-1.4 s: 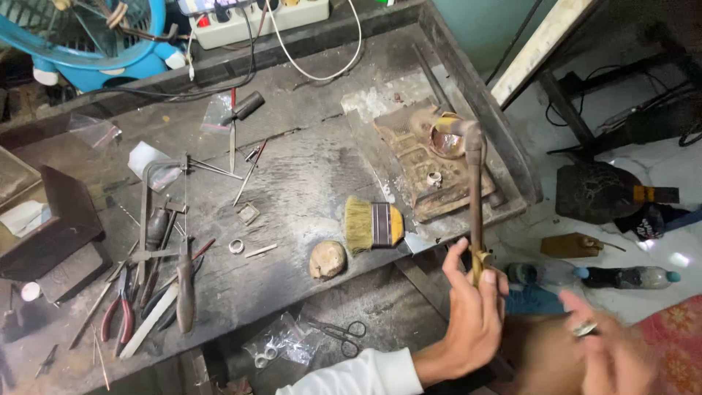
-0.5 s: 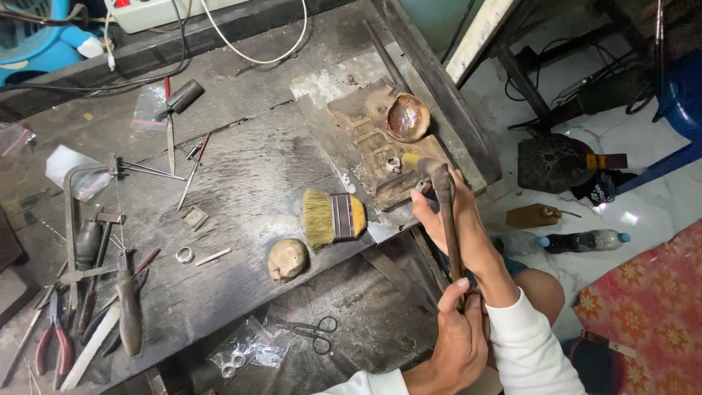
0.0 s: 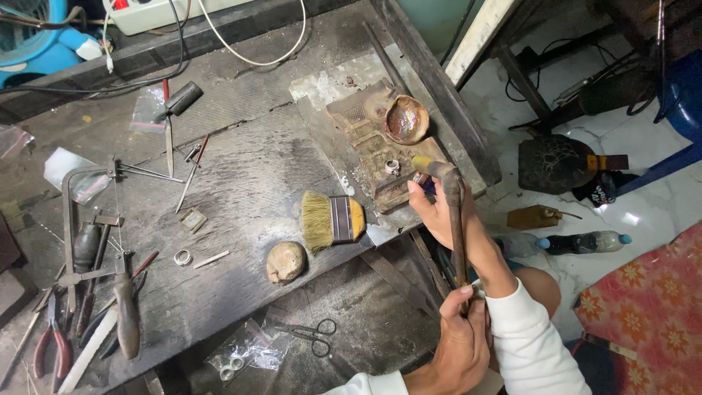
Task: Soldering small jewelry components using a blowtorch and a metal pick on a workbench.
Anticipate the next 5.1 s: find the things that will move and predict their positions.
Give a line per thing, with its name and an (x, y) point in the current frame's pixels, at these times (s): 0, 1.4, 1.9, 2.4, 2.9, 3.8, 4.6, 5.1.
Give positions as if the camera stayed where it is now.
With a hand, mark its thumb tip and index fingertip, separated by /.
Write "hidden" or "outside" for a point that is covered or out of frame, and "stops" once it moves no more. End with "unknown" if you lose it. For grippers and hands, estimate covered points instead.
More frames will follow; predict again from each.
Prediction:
brass blowtorch: (457, 233) (448, 235) (446, 231) (471, 238) (463, 251) stops
blue lighter: (426, 185) (409, 275) stops
left hand: (482, 310)/(466, 288) (477, 309)/(468, 288) (495, 319)/(459, 287) (459, 372)/(451, 312) (285, 288)/(275, 273) (273, 281)/(273, 270) stops
right hand: (410, 187)/(418, 158) (437, 260)/(428, 249) (467, 298)/(466, 271) (478, 293)/(488, 265) (482, 302)/(488, 298) (483, 304)/(483, 298) stops

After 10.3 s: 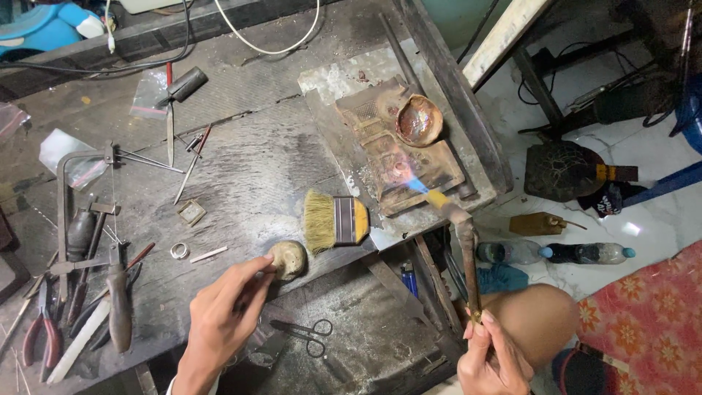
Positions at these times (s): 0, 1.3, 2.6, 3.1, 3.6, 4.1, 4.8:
left hand: (268, 283)/(267, 262) (270, 283)/(266, 262) (267, 283)/(265, 258) (273, 279)/(258, 249) (267, 281)/(258, 258) stops

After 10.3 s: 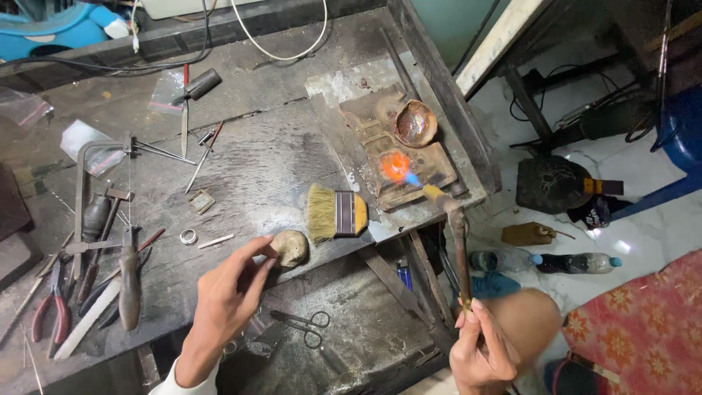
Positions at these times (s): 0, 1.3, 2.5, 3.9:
brass blowtorch: (461, 255) (455, 249) (458, 249) (446, 233)
right hand: (480, 312)/(476, 306) (471, 310)/(473, 300) (475, 312)/(476, 302) (469, 294)/(469, 283)

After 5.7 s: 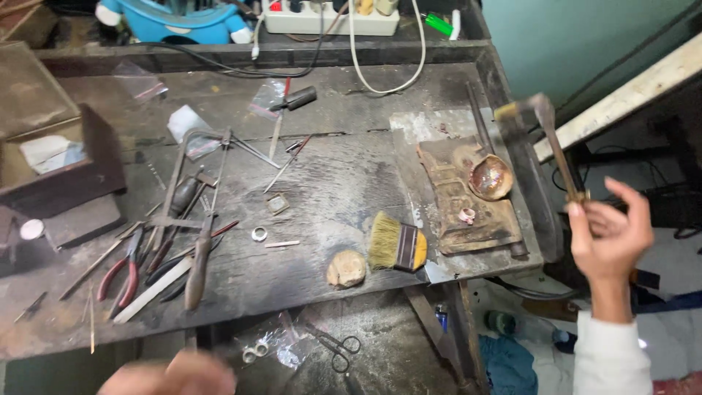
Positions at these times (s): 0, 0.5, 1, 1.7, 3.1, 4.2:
brass blowtorch: (559, 157) (524, 123) (519, 125) (517, 133) stops
metal tweezers: (254, 153) (254, 153) (254, 153) (254, 153) (506, 209) (420, 217)
small silver ring with setting: (466, 216) (466, 216) (466, 216) (466, 216) (464, 214) (449, 158)
right hand: (574, 204)/(608, 181) (542, 161)/(567, 146) (542, 162)/(567, 148) (273, 224)/(284, 220) (507, 214)/(513, 219) (422, 224)/(430, 217)

